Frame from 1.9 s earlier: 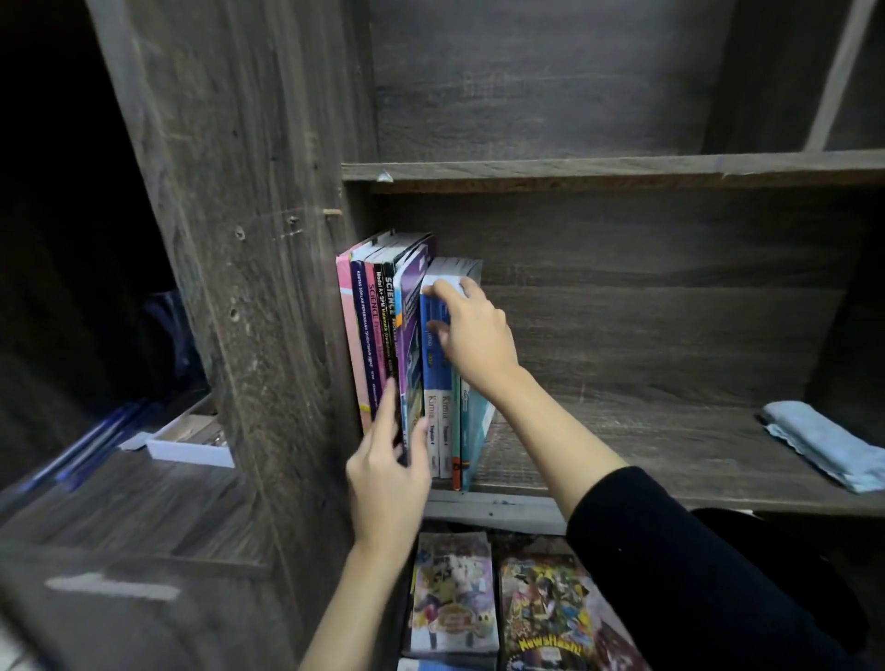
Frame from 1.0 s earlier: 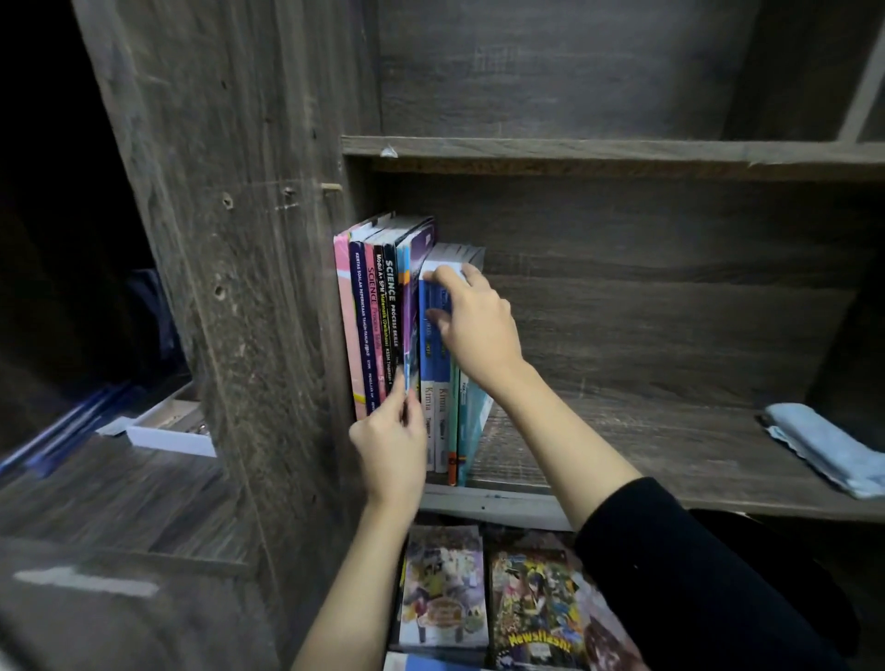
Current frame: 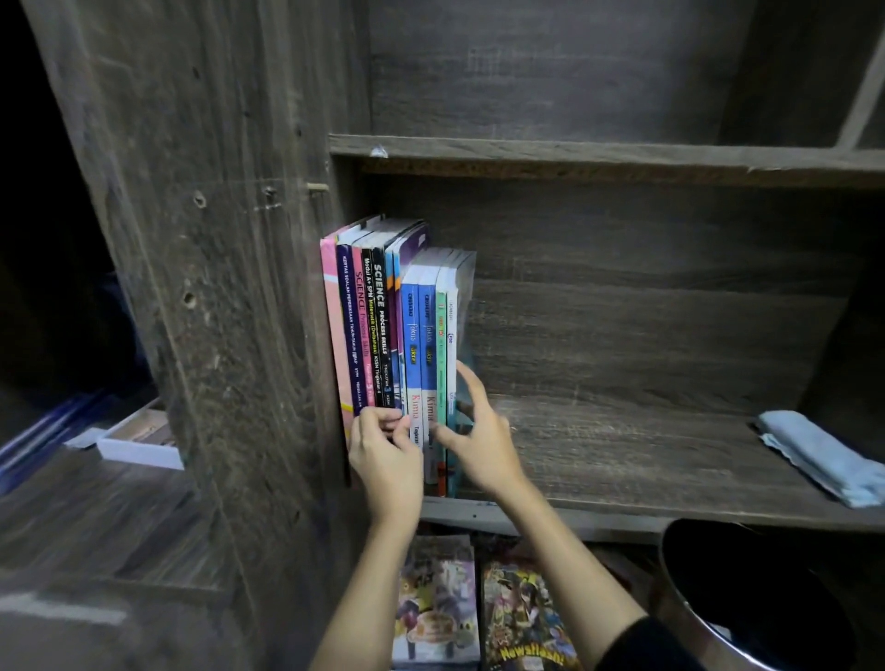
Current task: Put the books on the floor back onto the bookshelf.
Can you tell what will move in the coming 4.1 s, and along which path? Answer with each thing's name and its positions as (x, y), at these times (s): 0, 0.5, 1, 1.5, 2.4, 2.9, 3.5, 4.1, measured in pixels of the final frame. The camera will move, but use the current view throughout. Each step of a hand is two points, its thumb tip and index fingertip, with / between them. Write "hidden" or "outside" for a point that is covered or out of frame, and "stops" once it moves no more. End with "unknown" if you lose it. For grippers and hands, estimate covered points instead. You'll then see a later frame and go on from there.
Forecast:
blue and white Kimia book: (412, 374) (412, 374) (412, 374) (412, 374) (409, 340) (398, 395) (397, 407) (390, 418)
left hand: (397, 424)/(397, 417) (409, 420)/(394, 420) (402, 425)/(395, 420) (407, 328)/(407, 272) (414, 343)/(402, 315) (425, 404)/(367, 359) (411, 434)/(390, 408) (408, 433)/(391, 402)
right hand: (432, 427)/(453, 359) (431, 426)/(456, 363) (437, 436)/(457, 375) (439, 356)/(469, 279) (436, 352)/(445, 279) (436, 353)/(451, 273) (428, 449)/(465, 374) (353, 561)/(409, 444)

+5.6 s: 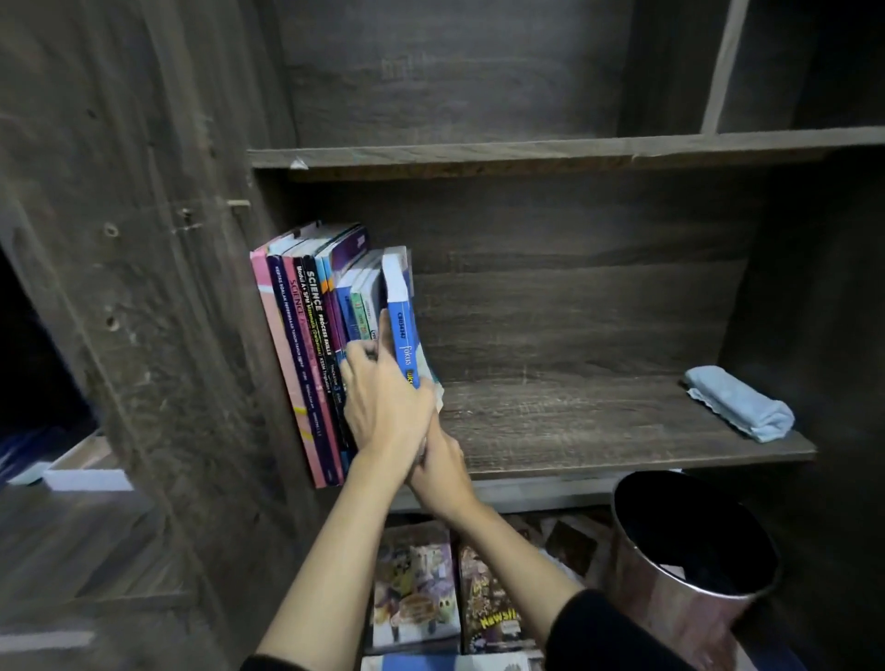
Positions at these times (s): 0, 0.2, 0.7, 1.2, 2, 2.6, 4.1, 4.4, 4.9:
blue and white Kimia book: (411, 362) (408, 359) (404, 376) (398, 362) (392, 355) (391, 366) stops
blue and white Kimia book: (348, 321) (348, 321) (348, 321) (348, 321) (348, 321) (352, 366) (339, 400) (341, 404) (330, 425)
left hand: (419, 370)/(384, 338) (419, 364)/(374, 310) (415, 383)/(380, 352) (403, 385)/(378, 356) (397, 386)/(380, 360) (335, 330)/(336, 283) (374, 411)/(331, 378) (370, 419)/(347, 390) (361, 444)/(343, 415)
right hand: (401, 450)/(420, 386) (399, 445)/(407, 386) (414, 386)/(401, 396) (412, 383)/(398, 388) (413, 286)/(413, 272) (366, 292)/(367, 273) (363, 360)/(409, 275) (372, 401)/(411, 331) (367, 407)/(393, 336)

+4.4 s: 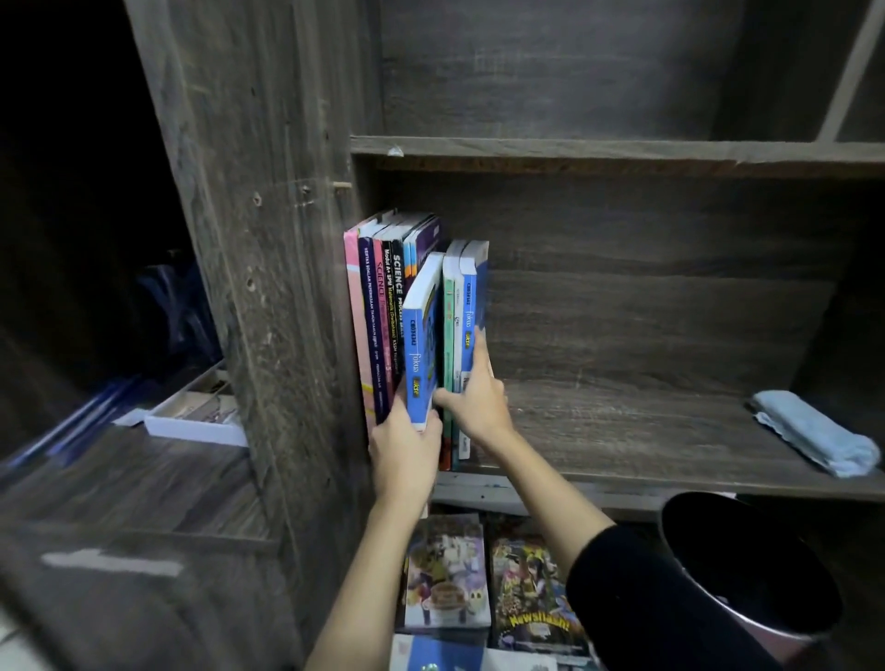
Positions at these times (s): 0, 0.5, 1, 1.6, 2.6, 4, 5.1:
blue and white Kimia book: (419, 387) (416, 399) (409, 402) (417, 386) (467, 355) (463, 365) (460, 369)
left hand: (434, 406)/(413, 375) (427, 429)/(410, 399) (427, 403)/(405, 376) (444, 400)/(432, 377) (483, 370)/(468, 342) (477, 380)/(420, 358) (433, 402)/(415, 375)
right hand: (434, 389)/(477, 324) (430, 394)/(458, 328) (411, 515)/(436, 415) (429, 531)/(455, 426) (467, 456)/(485, 387) (471, 369)/(467, 360) (466, 363)/(476, 357)

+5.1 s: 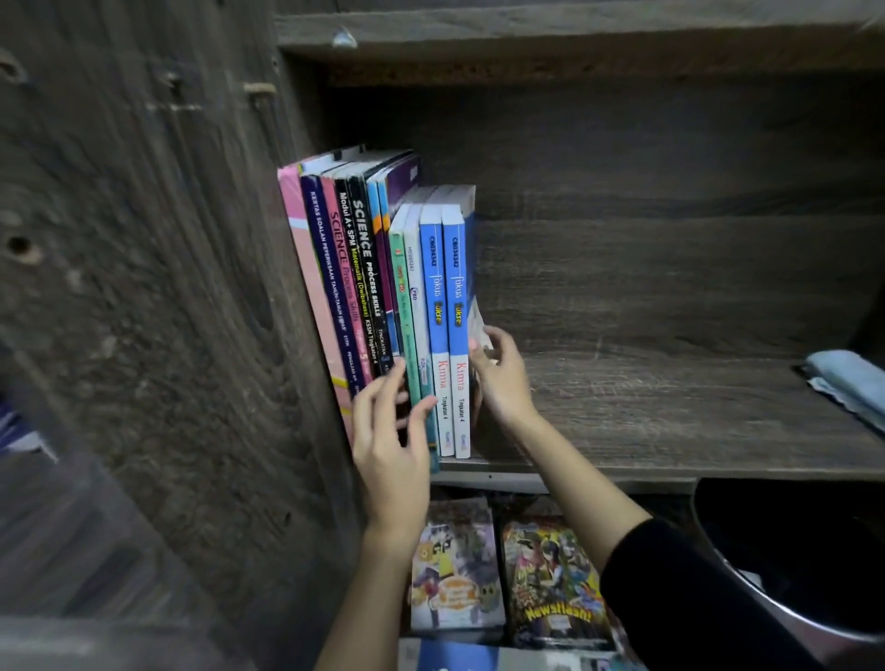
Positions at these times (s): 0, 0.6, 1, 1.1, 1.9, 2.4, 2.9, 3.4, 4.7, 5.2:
blue and white Fokus Fizik book: (484, 657) (484, 657) (484, 657) (484, 657) (484, 657) outside outside outside (527, 624) (643, 470)
left hand: (426, 395)/(400, 361) (417, 406)/(405, 416) (418, 402)/(404, 413) (415, 404)/(402, 412) (493, 465)/(483, 463) outside/(393, 651) outside outside (445, 551)/(440, 604) (558, 349)/(502, 346)
right hand: (465, 339)/(477, 329) (455, 411)/(466, 361) (453, 407)/(460, 374) (451, 405)/(461, 379) (536, 521)/(520, 492) outside outside outside (615, 659)/(612, 607) (791, 541)/(772, 491)

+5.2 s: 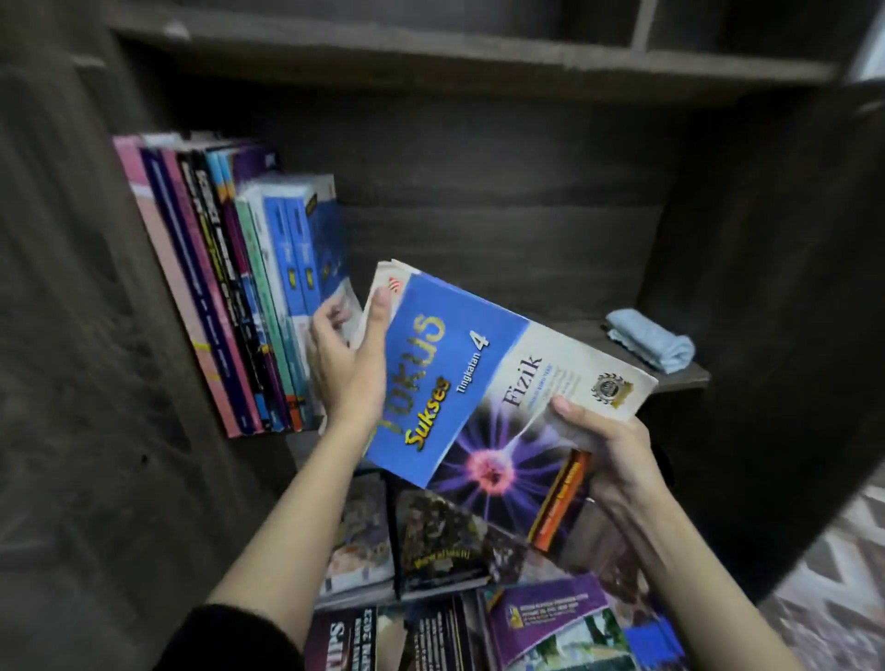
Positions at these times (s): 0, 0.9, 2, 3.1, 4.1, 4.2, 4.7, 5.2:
blue and white Fokus Fizik book: (487, 401) (513, 362) (511, 337) (500, 439) (518, 371) stops
blue and white Fokus Biologi book: hidden hidden (513, 417) (504, 373) (494, 379) (494, 380) (476, 380) (462, 278)
left hand: (384, 288)/(354, 299) (488, 369)/(494, 410) (486, 341)/(499, 360) (473, 393)/(484, 393) (469, 404)/(469, 401) (456, 402)/(459, 401) (418, 410)/(423, 398) (371, 307)/(380, 291)
right hand: (554, 413)/(551, 387) (531, 386)/(541, 397) (537, 384)/(527, 349) (511, 390)/(522, 402) (534, 378)/(585, 379) (535, 383)/(588, 378) (512, 388)/(510, 375) (478, 316)/(497, 273)

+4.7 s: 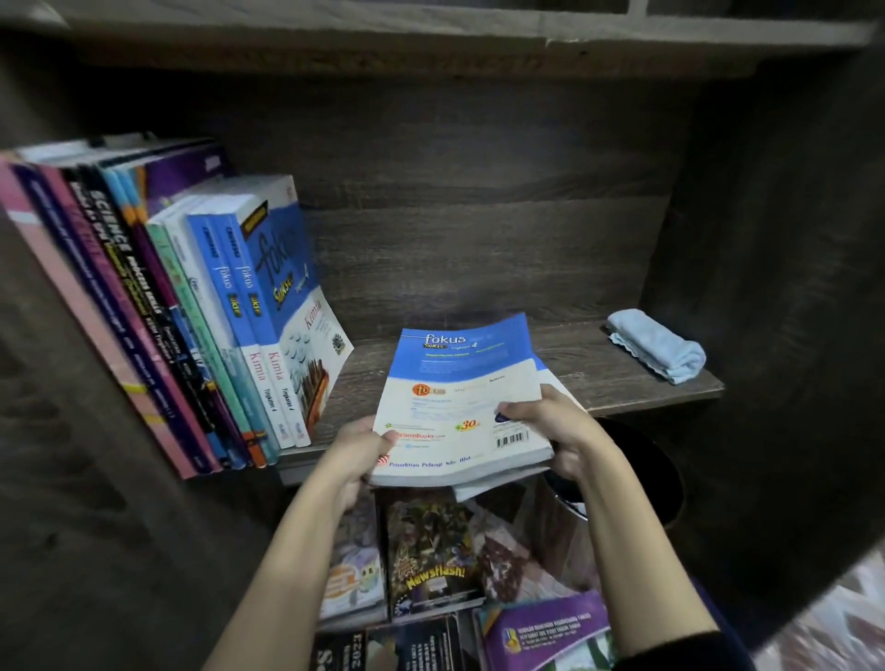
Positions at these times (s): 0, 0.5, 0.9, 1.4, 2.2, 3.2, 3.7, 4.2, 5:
blue and white Fokus Fizik book: (495, 483) (495, 483) (495, 483) (495, 483) (495, 483) (495, 483) (495, 483) (490, 401) (485, 405)
blue and white Fokus Biologi book: (460, 401) (436, 296) (324, 278) (284, 323) (298, 332) (305, 326) (293, 315) (299, 327) (299, 327)
left hand: (394, 441)/(402, 425) (331, 336)/(342, 315) (235, 215)/(210, 176) (278, 284)/(220, 215) (291, 291)/(239, 204) (278, 333)/(224, 218) (333, 330)/(310, 323) (459, 420)/(453, 450) (418, 419)/(429, 419)
right hand: (497, 416)/(496, 399) (451, 345)/(472, 294) (335, 384)/(347, 307) (292, 423)/(298, 354) (305, 452)/(324, 396) (315, 429)/(327, 388) (463, 364)/(455, 355) (552, 408)/(583, 396) (514, 428)/(512, 422)

